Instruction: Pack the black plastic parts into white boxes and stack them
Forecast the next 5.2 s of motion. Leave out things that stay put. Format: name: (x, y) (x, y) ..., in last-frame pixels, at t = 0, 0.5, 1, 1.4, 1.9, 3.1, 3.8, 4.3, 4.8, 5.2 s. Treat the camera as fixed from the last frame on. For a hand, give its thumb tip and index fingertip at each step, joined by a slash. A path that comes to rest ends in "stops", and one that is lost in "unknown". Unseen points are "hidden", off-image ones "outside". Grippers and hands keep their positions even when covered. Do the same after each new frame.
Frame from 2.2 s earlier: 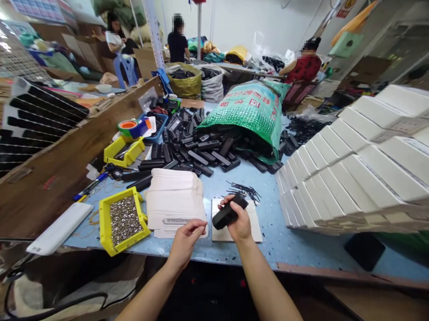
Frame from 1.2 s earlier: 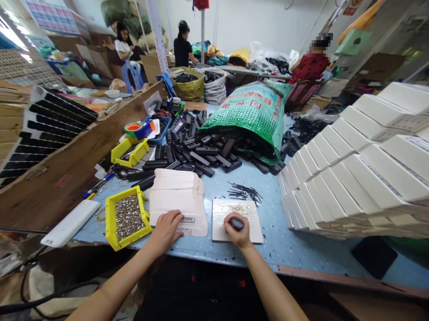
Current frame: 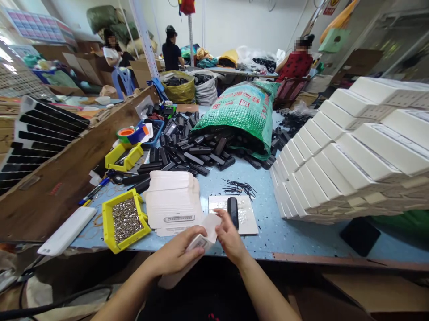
black plastic part: (233, 212) (233, 212) (227, 219) (220, 215) (199, 221) hidden hidden hidden hidden hidden
white cardboard box: (192, 251) (194, 247) (192, 224) (193, 223) (198, 221) (198, 226) (211, 230) outside hidden hidden
thin black pin: hidden hidden hidden hidden (227, 185) (210, 210) hidden hidden hidden hidden
left hand: (201, 252)/(207, 235) (208, 242)/(198, 208) (186, 219)/(192, 213) (198, 238)/(183, 214) (202, 230)/(196, 210) (203, 233)/(201, 217) (205, 210)/(198, 196) (347, 177)/(333, 148) (394, 158)/(376, 140) (398, 157)/(376, 137)
right hand: (214, 223)/(209, 214) (212, 233)/(203, 217) (233, 227)/(243, 211) (209, 227)/(213, 205) (224, 183)/(221, 181) (208, 214)/(204, 206) (206, 257)/(217, 208) outside outside outside

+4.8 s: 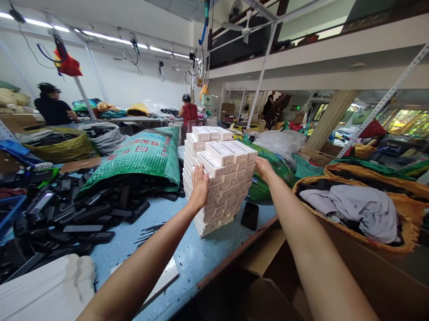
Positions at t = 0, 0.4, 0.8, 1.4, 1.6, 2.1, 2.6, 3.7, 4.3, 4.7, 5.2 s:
black plastic part: hidden hidden hidden hidden (93, 240) (130, 283) (110, 285) (112, 295) (135, 275) (121, 279) (121, 279)
left hand: (206, 173)/(202, 164) (207, 172)/(201, 162) (202, 175)/(193, 166) outside outside outside outside/(82, 320) outside outside outside outside
right hand: (247, 158)/(245, 158) (249, 158)/(246, 158) (269, 154)/(259, 157) (119, 276)/(115, 273) (94, 244)/(96, 236) (139, 269)/(142, 261) (121, 259)/(122, 259) (113, 283)/(121, 281) (140, 256)/(144, 249) outside outside

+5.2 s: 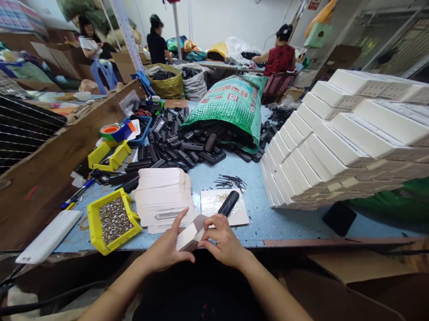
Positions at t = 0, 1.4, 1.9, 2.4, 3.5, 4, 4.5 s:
black plastic part: (228, 205) (223, 209) (186, 219) (194, 219) hidden hidden hidden
white cardboard box: (192, 234) (192, 220) (185, 229) (193, 221) (191, 218) (424, 109) hidden
left hand: (194, 256)/(190, 212) (184, 218)/(188, 212) (191, 233)/(179, 214) (196, 227)/(188, 203) (201, 218)/(187, 198) unknown
right hand: (200, 242)/(204, 242) (227, 212)/(235, 198) (202, 190)/(201, 187) (207, 200)/(205, 198) (183, 254)/(195, 208) (396, 120)/(395, 107) (219, 167)/(216, 160)

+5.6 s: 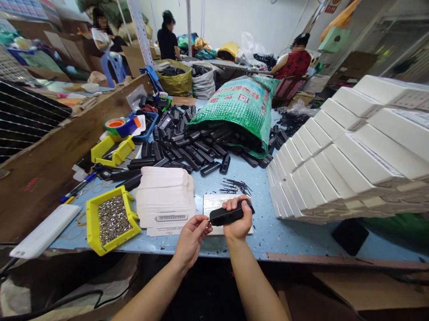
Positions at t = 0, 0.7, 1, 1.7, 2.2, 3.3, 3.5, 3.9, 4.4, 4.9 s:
black plastic part: (231, 213) (228, 216) (221, 221) (218, 235) (228, 220) (230, 219) (233, 217) (227, 213) stops
white cardboard box: (170, 216) (170, 216) (170, 216) (170, 216) (170, 216) (170, 216) (170, 216) (177, 219) (182, 242) (192, 248)
left hand: (208, 220)/(206, 219) (209, 225)/(199, 227) (201, 231)/(194, 230) (107, 178)/(108, 173) (112, 221)/(111, 227) (211, 227)/(199, 228) (198, 230)/(191, 218) (174, 230)/(175, 227) (185, 264)/(184, 218) (205, 249)/(193, 205)
right hand: (244, 201)/(240, 202) (242, 202)/(239, 204) (233, 203)/(230, 205) (221, 212)/(222, 213) (222, 211)/(226, 208) (239, 204)/(237, 206) (234, 211)/(234, 214) (225, 200)/(233, 191) (191, 252)/(197, 251) (199, 235)/(190, 226)

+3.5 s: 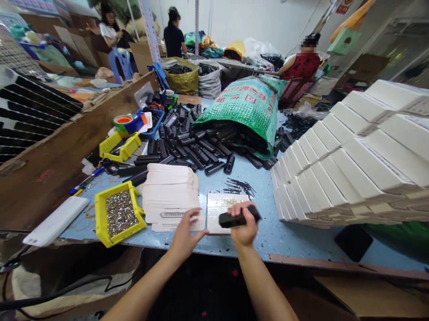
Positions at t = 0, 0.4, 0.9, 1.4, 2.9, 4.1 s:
black plastic part: (239, 217) (232, 212) (233, 212) (233, 212) (199, 221) hidden
white cardboard box: (174, 214) (183, 215) (188, 238) (198, 244) (198, 222) (198, 224)
left hand: (203, 228)/(196, 215) (179, 226)/(180, 223) (190, 259)/(190, 215) (210, 246)/(199, 203) (201, 233)/(194, 207) (201, 234)/(202, 215)
right hand: (240, 211)/(240, 213) (230, 199)/(239, 191) (197, 248)/(202, 247) (206, 232)/(197, 222) (225, 191)/(223, 184) (204, 212)/(200, 202)

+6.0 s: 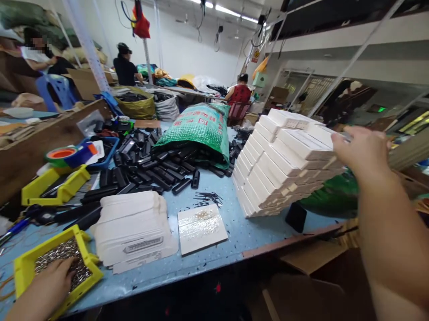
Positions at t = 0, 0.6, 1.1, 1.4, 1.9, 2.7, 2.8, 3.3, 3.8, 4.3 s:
black plastic part: (195, 179) (197, 180) (193, 217) (192, 221) (207, 218) (198, 223) (198, 223) (198, 223) (186, 239) (156, 254)
white cardboard box: (139, 243) (139, 243) (139, 243) (139, 243) (142, 245) (167, 261) (158, 287) (157, 278) (162, 252) (157, 254)
left hand: (77, 267)/(75, 268) (69, 266)/(70, 263) (170, 238)/(166, 234) (175, 239)/(165, 242) (133, 263)/(139, 249) (166, 289)/(171, 255) (172, 290)/(175, 253) (170, 263)/(159, 233) (148, 249)/(156, 243) (166, 259)/(156, 237)
right hand: (325, 129)/(341, 122) (191, 183)/(195, 179) (195, 207)/(195, 206) (197, 208)/(196, 209) (201, 212)/(206, 206) (180, 251)/(177, 247) (177, 250)/(170, 241) (185, 247)/(172, 236) (180, 252)/(193, 229) (196, 204)/(195, 206)

